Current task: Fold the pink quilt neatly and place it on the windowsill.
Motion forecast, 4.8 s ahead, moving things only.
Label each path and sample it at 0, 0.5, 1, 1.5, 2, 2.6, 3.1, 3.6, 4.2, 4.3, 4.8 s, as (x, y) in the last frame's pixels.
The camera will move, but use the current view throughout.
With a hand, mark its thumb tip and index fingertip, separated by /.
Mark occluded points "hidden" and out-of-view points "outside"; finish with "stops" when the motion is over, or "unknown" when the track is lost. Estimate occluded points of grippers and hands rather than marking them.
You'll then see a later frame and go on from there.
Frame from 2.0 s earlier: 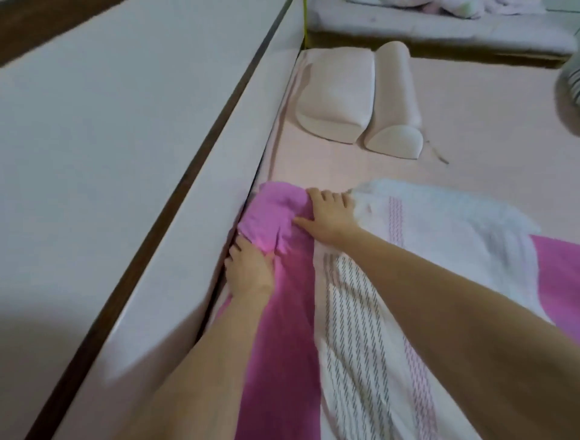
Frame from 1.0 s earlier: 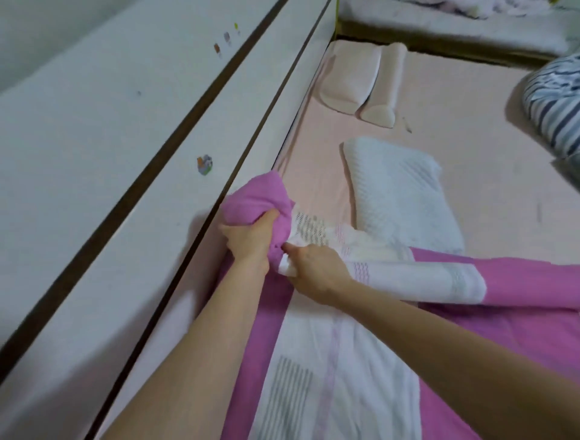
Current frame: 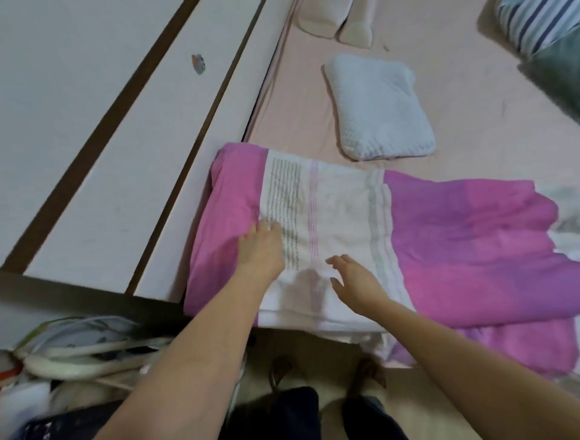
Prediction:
pink and white striped quilt: (399, 249) (561, 279) (572, 283) (579, 304) outside outside outside outside outside outside outside
left hand: (270, 252)/(273, 227) (514, 327)/(503, 285) (517, 308)/(521, 285) (559, 353)/(549, 339) outside outside outside outside outside outside outside
right hand: (331, 274)/(327, 257) (574, 332)/(554, 300) outside outside outside outside outside outside outside outside outside

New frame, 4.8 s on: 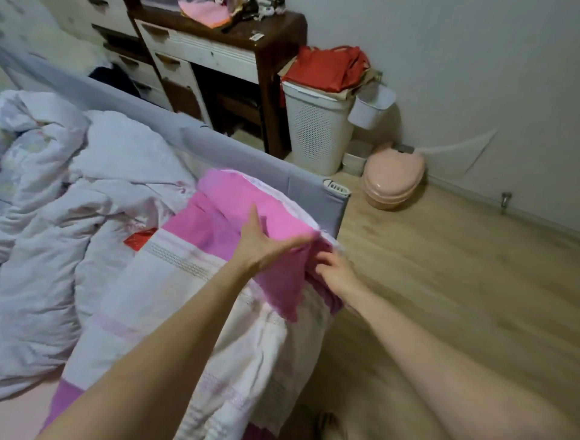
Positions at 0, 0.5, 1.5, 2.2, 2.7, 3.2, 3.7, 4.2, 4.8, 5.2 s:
pink and white striped quilt: (249, 313) (256, 314) (286, 303) (275, 318) (257, 308) (249, 327) (259, 247) (209, 244) (80, 421) outside
left hand: (311, 239)/(255, 210) (256, 248)/(263, 255) (298, 247)/(314, 225) (271, 271)/(271, 261) (250, 248)/(259, 229) (248, 260)/(251, 221) (225, 114)/(228, 114) (151, 96)/(152, 74) (217, 215)/(153, 232) (123, 327)/(124, 319)
right hand: (318, 271)/(303, 265) (319, 263)/(341, 241) (319, 287)/(340, 248) (308, 306)/(311, 295) (289, 281)/(300, 240) (288, 289)/(290, 260) (315, 190)/(312, 186) (265, 140)/(263, 144) (177, 178)/(181, 179) (154, 278)/(176, 223)

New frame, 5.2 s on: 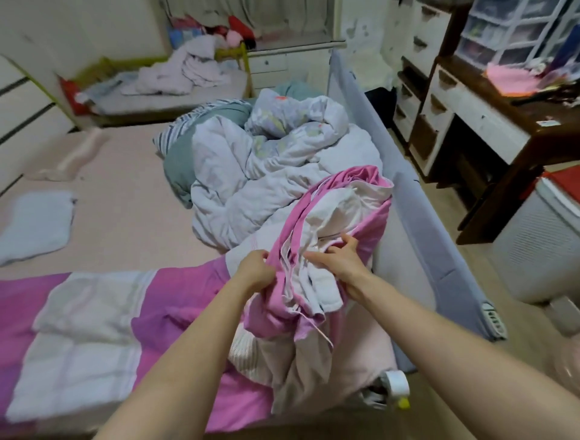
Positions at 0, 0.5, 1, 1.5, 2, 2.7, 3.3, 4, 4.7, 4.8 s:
pink and white striped quilt: (195, 304) (195, 301) (209, 313) (241, 323) (337, 319) (225, 342) (176, 335) (173, 358) (212, 356) (229, 355)
left hand: (272, 269)/(275, 265) (267, 273)/(270, 265) (298, 348)/(301, 280) (333, 306)/(341, 306) (467, 271)/(469, 270) (256, 390)/(264, 388) (216, 376)/(209, 347) (179, 427)/(183, 415) (299, 372)/(297, 349) (337, 356)/(330, 333)
right hand: (304, 259)/(339, 238) (329, 270)/(327, 274) (311, 286)/(337, 281) (366, 298)/(363, 293) (499, 252)/(496, 262) (306, 364)/(299, 353) (252, 332)/(242, 322) (222, 404)/(214, 385) (346, 369)/(338, 356) (382, 353)/(379, 340)

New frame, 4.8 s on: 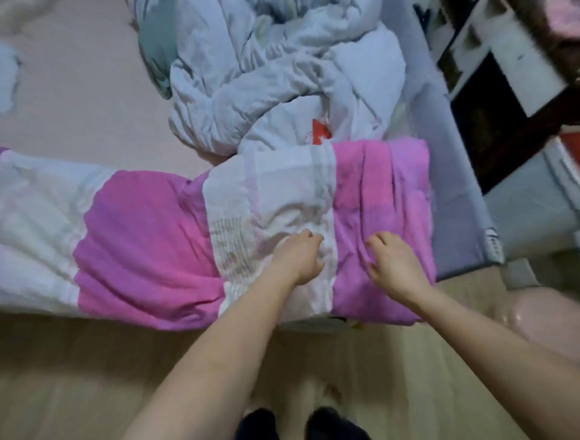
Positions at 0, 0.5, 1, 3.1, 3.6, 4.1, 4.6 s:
pink and white striped quilt: (204, 240) (273, 231) (281, 232) (355, 226) (169, 249) (213, 233) (379, 211)
left hand: (324, 258)/(320, 237) (419, 284)/(394, 260) (372, 266)/(361, 261) (576, 176)/(479, 176) (341, 181)/(322, 159) (293, 205)/(271, 178) (533, 235)/(527, 232)
right hand: (372, 262)/(371, 250) (414, 306)/(439, 295) (385, 305)/(384, 299) (532, 209)/(546, 206) (448, 156)/(428, 172) (407, 140)/(398, 136) (501, 105)/(492, 103)

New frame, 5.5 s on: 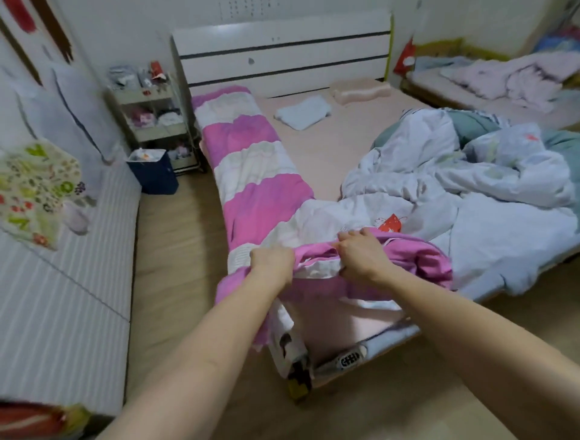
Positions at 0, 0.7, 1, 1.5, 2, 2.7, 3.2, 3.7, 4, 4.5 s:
pink and white striped quilt: (267, 204) (235, 157) (241, 164) (268, 186) (260, 194) (261, 162) (248, 158) (267, 168) (273, 176) (273, 186)
left hand: (280, 271)/(285, 259) (211, 182)/(219, 174) (222, 176)/(230, 173) (250, 186)/(253, 186) (280, 201)/(268, 195) (276, 185)/(300, 181) (263, 178)/(270, 183) (308, 176)/(322, 166) (310, 179)/(318, 169) (306, 198)/(314, 188)
right hand: (342, 264)/(330, 249) (252, 157)/(251, 160) (260, 160)/(262, 161) (285, 182)/(290, 183) (274, 181)/(278, 181) (278, 195)/(285, 194) (277, 216)/(280, 209) (328, 183)/(340, 192) (336, 179)/(345, 176) (322, 204)/(336, 202)

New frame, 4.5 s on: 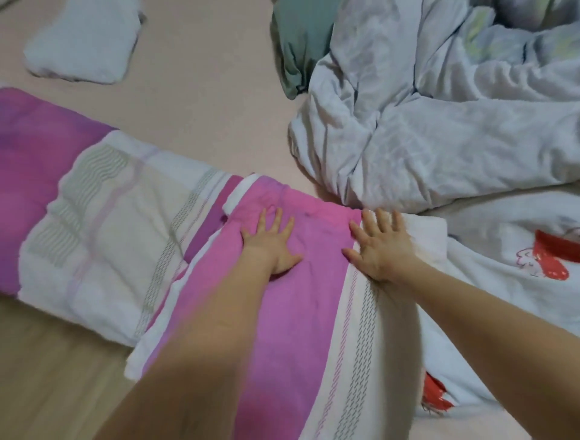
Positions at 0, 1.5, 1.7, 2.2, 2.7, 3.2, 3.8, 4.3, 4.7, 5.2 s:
pink and white striped quilt: (190, 254) outside outside outside outside outside outside (84, 218) (105, 226) (110, 234)
left hand: (300, 252)/(290, 214) outside outside outside outside outside outside outside outside outside
right hand: (343, 247)/(352, 218) outside outside outside outside outside outside outside/(13, 169) outside/(60, 203) (48, 174)/(92, 196)

